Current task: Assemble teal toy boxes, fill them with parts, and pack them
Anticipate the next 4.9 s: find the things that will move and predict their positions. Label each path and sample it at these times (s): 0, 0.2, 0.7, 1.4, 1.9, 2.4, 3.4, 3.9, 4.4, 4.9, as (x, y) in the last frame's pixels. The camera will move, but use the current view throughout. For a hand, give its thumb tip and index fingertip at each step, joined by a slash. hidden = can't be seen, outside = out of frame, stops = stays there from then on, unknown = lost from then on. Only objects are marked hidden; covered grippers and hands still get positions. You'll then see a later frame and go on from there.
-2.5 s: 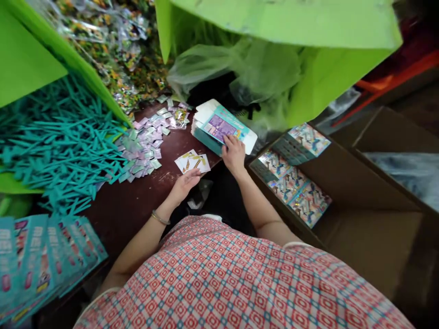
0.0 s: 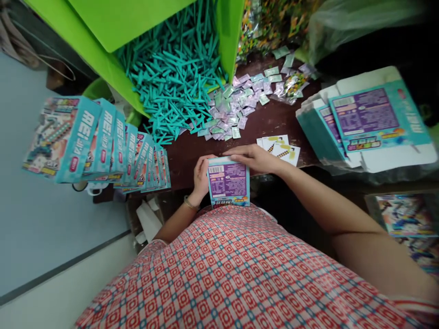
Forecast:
left hand: (205, 158)/(212, 160) (205, 160)/(209, 158) (204, 161)/(210, 156) (203, 162)/(204, 152) (203, 162)/(206, 152) (208, 164)/(210, 155) (209, 166)/(212, 161) (205, 166)/(206, 162) (207, 166)/(208, 164) (212, 168)/(211, 162)
right hand: (229, 158)/(222, 157) (240, 152)/(234, 154) (236, 155)/(231, 152) (231, 155)/(228, 157) (226, 158)/(220, 160) (226, 158)/(221, 160) (228, 161)/(220, 161) (239, 159)/(236, 152) (241, 159)/(237, 155) (240, 164)/(233, 163)

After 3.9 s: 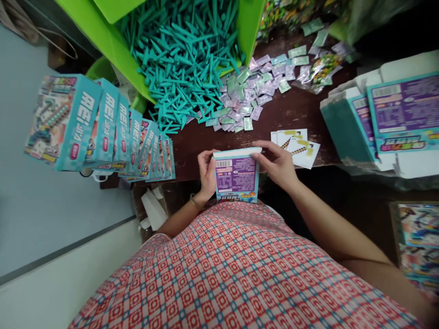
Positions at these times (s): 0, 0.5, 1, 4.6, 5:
teal toy box: (237, 175) (238, 176) (241, 178) (219, 156) (217, 140)
left hand: (213, 158)/(214, 154) (216, 159)/(217, 157) (221, 161)/(220, 155) (197, 185)/(193, 172) (247, 161)/(245, 146)
right hand: (251, 153)/(248, 145) (254, 153)/(249, 148) (252, 159)/(244, 157) (248, 170)/(250, 155) (280, 156)/(281, 146)

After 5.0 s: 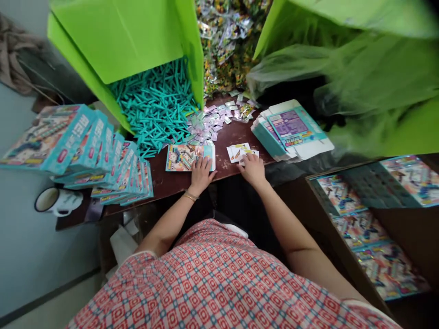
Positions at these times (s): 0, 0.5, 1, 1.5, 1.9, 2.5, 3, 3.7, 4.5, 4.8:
teal toy box: (190, 157) (184, 162) (186, 165) (180, 160) (175, 165) (185, 159) (178, 156) stops
black studded plate: hidden hidden hidden hidden hidden hidden hidden (232, 130) (199, 140) (194, 138)
clear bag of toy bricks: hidden hidden hidden hidden hidden hidden hidden hidden (209, 73) (205, 117)
left hand: (215, 171)/(212, 160) (183, 171)/(186, 163) (177, 168)/(183, 166) (166, 164)/(176, 161) (159, 167)/(169, 163) (181, 173)/(187, 162) (195, 172)/(198, 162) (216, 135)/(216, 138) (195, 137)/(194, 138) (190, 134)/(192, 138)
right hand: (237, 163)/(237, 157) (249, 161)/(247, 162) (250, 153)/(248, 156) (187, 167)/(179, 167) (209, 174)/(209, 163) (198, 150)/(190, 149) (259, 89)/(261, 92) (229, 123)/(228, 125) (205, 68)/(207, 74) (206, 122)/(206, 120)

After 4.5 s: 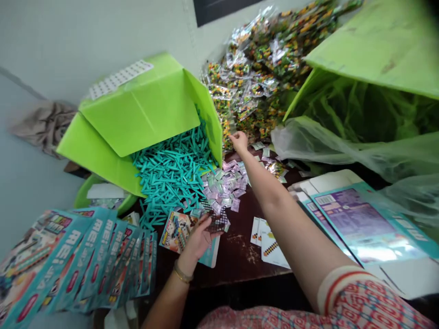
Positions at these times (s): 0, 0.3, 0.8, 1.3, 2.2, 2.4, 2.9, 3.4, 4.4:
teal toy box: (189, 238) (189, 238) (189, 238) (189, 238) (187, 238) (183, 239) (185, 272) (202, 265) (203, 253)
black studded plate: (215, 219) (210, 216) (199, 239) (193, 236) (244, 221) (257, 217) (167, 285) (170, 269) hidden
clear bag of toy bricks: (230, 133) (224, 190) (195, 255) (190, 250) (243, 240) (256, 237) (194, 280) (198, 277) hidden
teal plastic tool: hidden hidden hidden hidden hidden (244, 226) (182, 310) (191, 289) hidden
left hand: (211, 217)/(210, 214) (204, 213)/(207, 214) (193, 239)/(195, 235) (184, 238)/(189, 234) (227, 263)/(217, 244) (202, 264)/(201, 250) (163, 253)/(170, 251) (177, 233)/(174, 246) (169, 271)/(183, 242)
right hand: (226, 130)/(228, 133) (225, 200)/(225, 191) (200, 261)/(192, 232) (199, 177)/(200, 179) unknown

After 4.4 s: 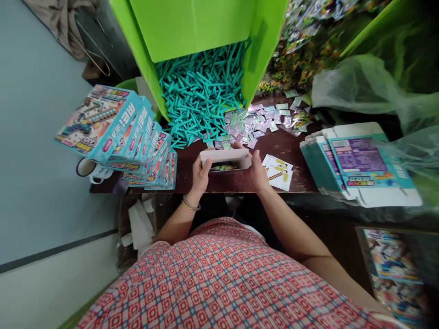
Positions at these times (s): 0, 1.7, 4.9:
teal toy box: (225, 161) (209, 182) (76, 107)
teal toy box: (367, 163) (367, 163) (350, 160)
left hand: (205, 156)/(211, 148) (191, 196)/(198, 186) (233, 198)/(238, 196)
right hand: (257, 147)/(239, 134) (247, 202)/(244, 223) (333, 187)/(332, 180)

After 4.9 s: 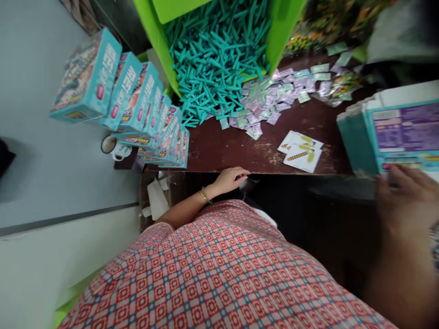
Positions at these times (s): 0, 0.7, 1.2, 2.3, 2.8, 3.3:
teal toy box: (408, 135) (414, 130) (236, 140) (234, 141) (243, 165) (241, 170)
left hand: (245, 177)/(251, 176) (267, 183)/(268, 179) (232, 146)/(228, 143) (222, 135)/(214, 132) (211, 143)/(217, 140) (223, 153)/(225, 152)
right hand: (374, 167)/(375, 159) (380, 150)/(386, 136) (239, 145)/(256, 123) (239, 139)/(248, 119) (247, 146)/(240, 146) (240, 147)/(237, 147)

